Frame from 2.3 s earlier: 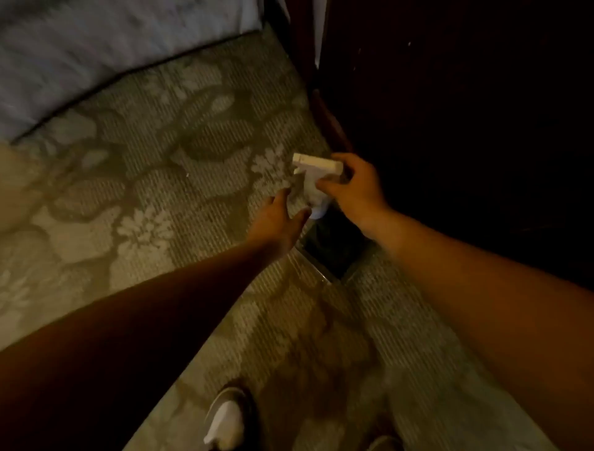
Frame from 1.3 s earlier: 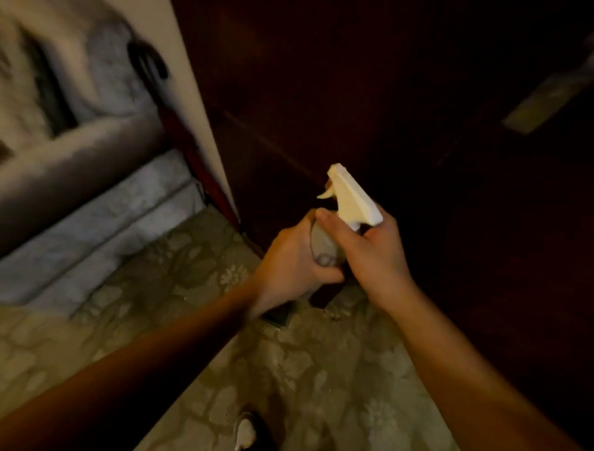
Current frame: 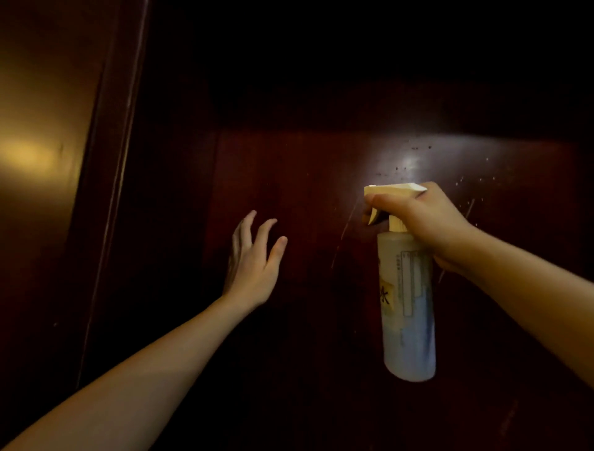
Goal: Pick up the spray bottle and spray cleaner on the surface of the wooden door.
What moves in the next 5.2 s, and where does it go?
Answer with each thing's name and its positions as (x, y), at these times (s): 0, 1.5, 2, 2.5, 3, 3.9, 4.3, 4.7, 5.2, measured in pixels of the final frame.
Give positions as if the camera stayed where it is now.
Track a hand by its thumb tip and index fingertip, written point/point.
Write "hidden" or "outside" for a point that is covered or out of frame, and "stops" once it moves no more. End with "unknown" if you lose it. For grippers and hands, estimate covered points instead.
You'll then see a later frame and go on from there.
white spray bottle: (405, 284) (518, 207) (547, 230) (574, 234) outside (392, 437) (356, 445) outside outside
left hand: (282, 236)/(276, 217) (391, 210)/(383, 190) (412, 197)/(404, 180) (416, 200)/(403, 182) (417, 202)/(403, 183) (281, 351)/(273, 325) (280, 351)/(277, 324) (372, 375)/(362, 337) (419, 386)/(412, 349)
right hand: (368, 195)/(366, 212) (455, 159)/(457, 164) (472, 178)/(487, 185) (509, 177)/(516, 183) (535, 202)/(553, 213) (366, 349)/(366, 370) (322, 367)/(337, 386) (428, 405)/(429, 426) (493, 426)/outside

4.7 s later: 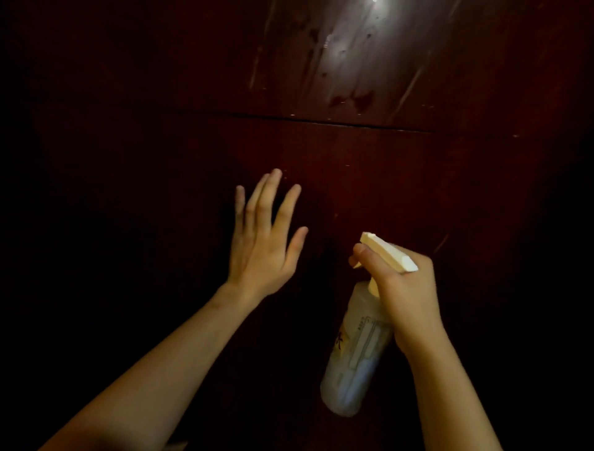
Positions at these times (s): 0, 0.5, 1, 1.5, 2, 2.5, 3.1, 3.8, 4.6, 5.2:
white spray bottle: (363, 327) (427, 330) (470, 353) (507, 363) (427, 414) outside outside outside outside outside
left hand: (300, 222)/(290, 180) (352, 229)/(349, 192) (414, 251)/(418, 216) (441, 260)/(442, 226) (320, 320)/(316, 290) (236, 387)/(217, 356) (282, 418)/(276, 386) (352, 429)/(336, 387) (397, 417)/(390, 379) (180, 450)/(164, 435)
right hand: (358, 245)/(355, 264) (420, 257)/(423, 282) (474, 281)/(470, 296) (506, 294)/(507, 320) (397, 354)/(400, 354) (283, 422)/(287, 435) (333, 441)/(335, 446) (411, 446)/outside (465, 435)/(474, 450) (240, 439)/(244, 444)

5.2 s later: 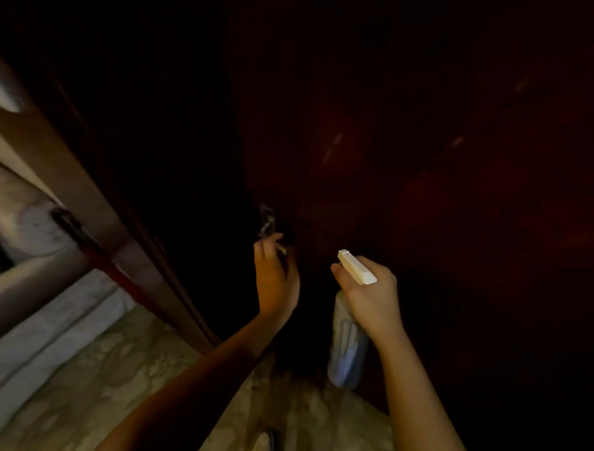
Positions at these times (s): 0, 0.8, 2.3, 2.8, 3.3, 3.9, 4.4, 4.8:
white spray bottle: (350, 325) (279, 291) (354, 348) (335, 337) (324, 378) (336, 378) (380, 404) (390, 407)
left hand: (289, 249)/(282, 234) (250, 232)/(269, 232) (307, 266)/(312, 261) (317, 292)/(313, 273) (321, 324)/(322, 309) (323, 334)/(321, 311) (365, 358)/(369, 340) (370, 358)/(370, 339)
right hand: (335, 266)/(337, 272) (271, 241)/(277, 245) (346, 302)/(346, 308) (329, 313)/(332, 317) (319, 358)/(328, 359) (337, 354)/(341, 360) (391, 381)/(387, 384) (396, 380)/(398, 387)

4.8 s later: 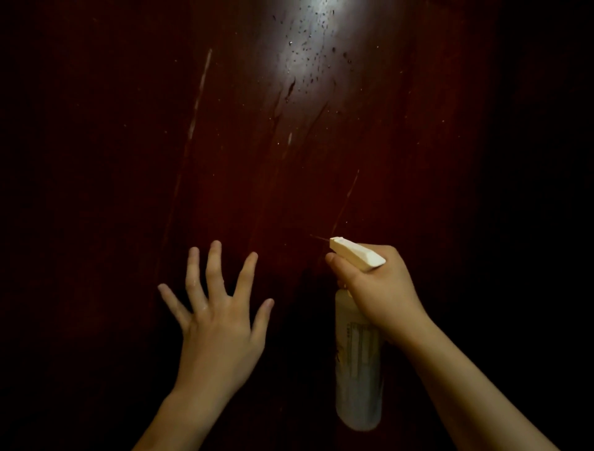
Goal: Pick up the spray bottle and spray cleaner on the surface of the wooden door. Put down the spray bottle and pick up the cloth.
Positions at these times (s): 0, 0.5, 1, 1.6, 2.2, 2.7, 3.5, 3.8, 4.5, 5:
white spray bottle: (358, 337) (439, 336) outside outside outside outside hidden hidden hidden hidden
left hand: (268, 308)/(250, 262) (273, 323)/(253, 271) (294, 389)/(282, 333) (239, 394)/(231, 349) (103, 447)/(98, 388) outside/(95, 415) unknown
right hand: (329, 251)/(341, 276) (411, 244)/(410, 258) (387, 396)/(399, 413) (352, 382)/(361, 398) (194, 409)/(209, 426) (164, 418)/(175, 430) unknown

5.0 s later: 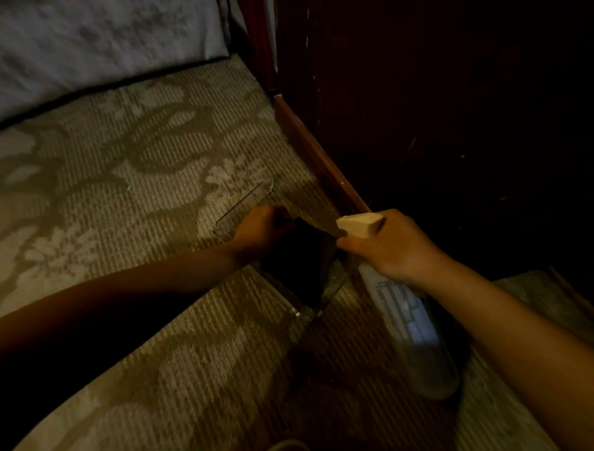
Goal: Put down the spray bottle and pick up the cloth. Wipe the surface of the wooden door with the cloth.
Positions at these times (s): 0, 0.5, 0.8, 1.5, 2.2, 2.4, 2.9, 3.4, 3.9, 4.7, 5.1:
white spray bottle: (399, 307) (411, 343) (397, 329) (328, 202) (241, 180) (231, 193) (231, 193) (231, 193) (231, 193) hidden hidden
dark gray cloth: (300, 262) (302, 261) (300, 261) (292, 256) (292, 256) (292, 256) (310, 259) (336, 249) outside hidden hidden
left hand: (289, 224)/(287, 223) (290, 222)/(286, 222) (290, 222)/(286, 223) (324, 267)/(328, 218) (250, 223)/(233, 179) (263, 248)/(222, 213) (297, 257)/(289, 234) (320, 232)/(320, 235) outside unknown
right hand: (336, 239)/(344, 220) (334, 283)/(343, 268) (326, 266)/(338, 247) (287, 124)/(295, 100) (230, 199)/(242, 148) (294, 215)/(306, 185) (314, 247)/(315, 225) (342, 236)/(341, 236) outside unknown

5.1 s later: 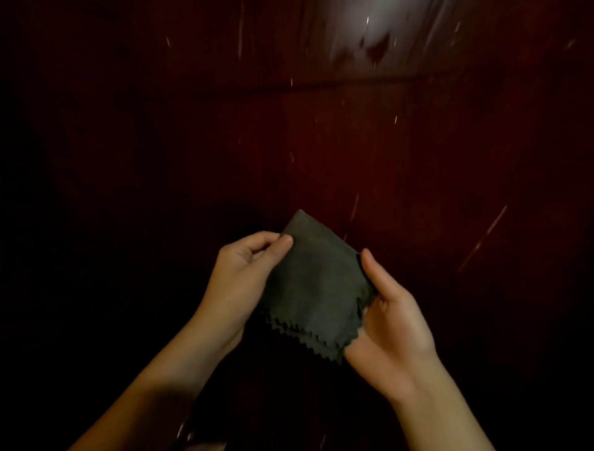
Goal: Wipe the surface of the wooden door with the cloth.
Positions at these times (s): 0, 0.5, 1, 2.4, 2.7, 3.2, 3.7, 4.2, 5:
dark gray cloth: (316, 284) outside outside outside outside outside outside outside outside
left hand: (288, 237)/(302, 245) (239, 32)/(236, 21) outside outside outside outside outside outside outside
right hand: (362, 252)/(316, 256) outside outside outside outside outside outside outside outside

